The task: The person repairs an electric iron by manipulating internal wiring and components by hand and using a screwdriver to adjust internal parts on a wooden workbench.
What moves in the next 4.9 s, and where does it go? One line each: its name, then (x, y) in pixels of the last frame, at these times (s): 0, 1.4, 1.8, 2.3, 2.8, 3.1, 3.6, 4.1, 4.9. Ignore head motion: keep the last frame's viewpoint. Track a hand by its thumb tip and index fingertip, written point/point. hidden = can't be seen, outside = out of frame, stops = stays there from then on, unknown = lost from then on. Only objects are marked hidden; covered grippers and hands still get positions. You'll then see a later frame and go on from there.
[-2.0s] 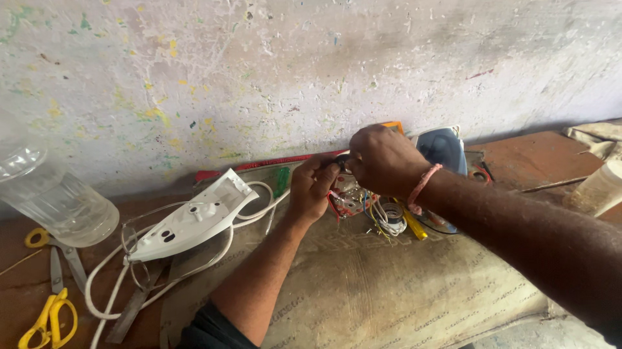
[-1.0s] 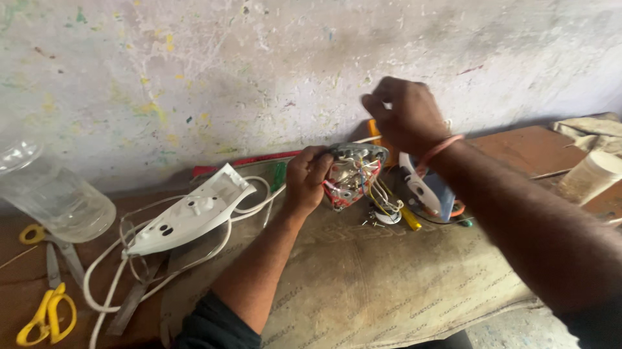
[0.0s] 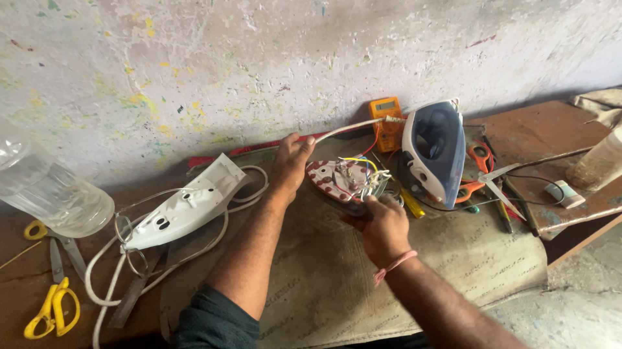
iron soleplate with exposed wiring: (342, 182) (322, 186) (322, 186) (322, 186) (322, 186) (326, 191) stops
yellow screwdriver: (406, 197) (406, 197) (406, 197) (413, 192) (371, 180) (334, 161) (324, 151) stops
left hand: (310, 140)/(297, 135) (307, 160)/(304, 156) (298, 158)/(299, 159) (292, 155)/(293, 160) (290, 138)/(294, 130) (349, 184)/(352, 169) (338, 170)/(333, 162) (342, 176)/(337, 168) (340, 174)/(335, 167)
right hand: (365, 199)/(358, 202) (523, 188)/(528, 189) (409, 230)/(415, 217) (439, 199)/(439, 200) (395, 152)/(393, 133) (346, 145)/(341, 125) (336, 135)/(336, 116) (338, 138)/(335, 121) (340, 140)/(335, 122)

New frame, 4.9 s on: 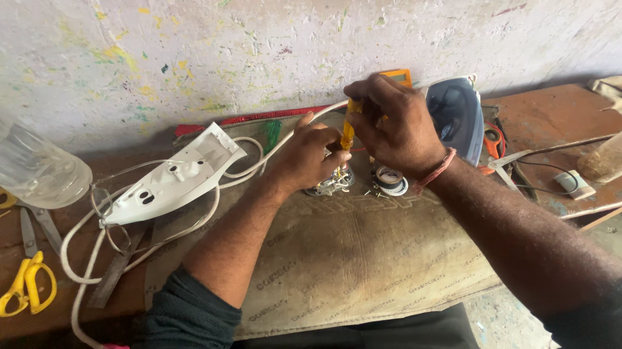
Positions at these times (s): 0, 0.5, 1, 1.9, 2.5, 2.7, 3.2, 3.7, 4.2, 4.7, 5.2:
yellow screwdriver: (348, 133) (365, 135) (400, 177) (393, 202) stops
green screwdriver: (271, 142) (271, 142) (272, 117) (416, 166) (374, 171) (356, 164) (344, 166) (376, 172) (372, 170) (368, 168) (370, 164)
left hand: (347, 156)/(341, 147) (265, 105)/(262, 105) (280, 130)/(270, 118) (355, 218)/(366, 159) (339, 150)/(331, 144) (332, 143)/(326, 139) (336, 144)/(327, 137) (330, 191)/(309, 115) (333, 196)/(329, 146) stops
right hand: (354, 116)/(350, 94) (379, 118)/(384, 91) (415, 227)/(392, 208) (394, 172)/(397, 159) (374, 173)/(399, 129) (364, 169)/(367, 125) (355, 171)/(355, 132) (355, 181)/(352, 163) (344, 181)/(346, 167) (344, 175)/(345, 170) (345, 172)/(348, 167)

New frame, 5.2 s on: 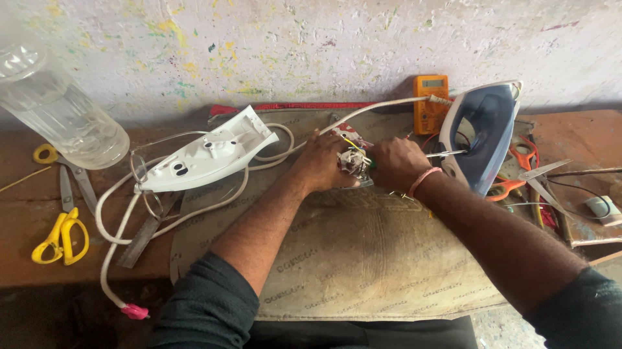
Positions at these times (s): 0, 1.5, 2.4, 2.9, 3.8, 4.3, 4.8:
green screwdriver: (403, 160) (447, 139) (394, 155) (389, 154) (385, 155) (387, 155) (380, 150)
left hand: (353, 186)/(354, 143) (338, 164)/(352, 145) (368, 164)/(358, 145) (368, 164)/(358, 145) (370, 166)/(354, 145) (371, 166)/(354, 146) (366, 164)/(358, 146)
right hand: (372, 168)/(375, 163) (501, 116)/(508, 95) (404, 145)/(411, 131) (394, 147)/(400, 126) (383, 153)/(396, 132) (387, 151)/(399, 133) (379, 134)/(380, 129)

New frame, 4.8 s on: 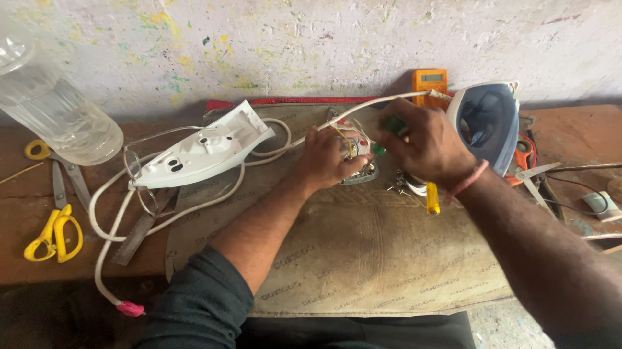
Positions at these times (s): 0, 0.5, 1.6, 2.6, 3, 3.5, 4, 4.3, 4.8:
left hand: (366, 160)/(359, 142) (353, 188)/(358, 138) (357, 196)/(345, 135) stops
right hand: (381, 128)/(382, 123) (423, 90)/(400, 117) (403, 86)/(386, 116) (412, 90)/(395, 113) (405, 85)/(388, 112) (404, 84)/(396, 116) (402, 81)/(389, 108) (404, 89)/(391, 117) (400, 90)/(385, 119)

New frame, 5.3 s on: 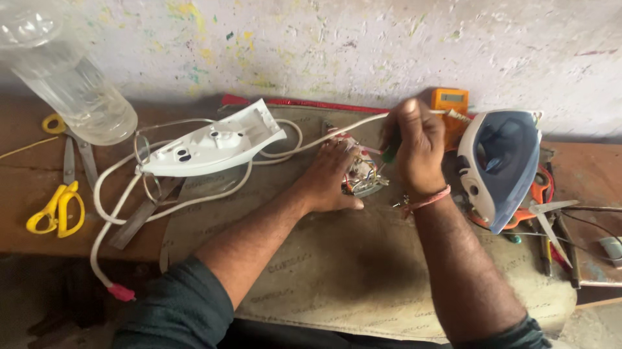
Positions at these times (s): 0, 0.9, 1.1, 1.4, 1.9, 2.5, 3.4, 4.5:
right hand: (412, 105)/(393, 131) (423, 105)/(407, 127) (423, 99)/(402, 123) (402, 108)/(401, 141) (413, 93)/(410, 132) (399, 104)/(387, 130) (411, 95)/(399, 128) (416, 95)/(395, 124)

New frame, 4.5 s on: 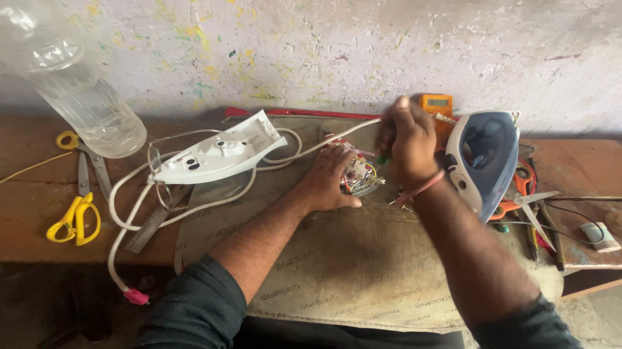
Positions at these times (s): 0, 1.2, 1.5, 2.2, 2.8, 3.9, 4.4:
left hand: (357, 206)/(354, 151) (357, 208)/(355, 153) (358, 208)/(355, 153) (358, 208)/(352, 151) (358, 208)/(354, 152) (370, 197)/(361, 182) (375, 183)/(368, 182)
right hand: (405, 100)/(388, 126) (380, 139)/(401, 130) (388, 153)/(377, 146) (380, 145)/(394, 136) (382, 144)/(393, 139) (395, 146)/(390, 142) (391, 149)/(387, 144)

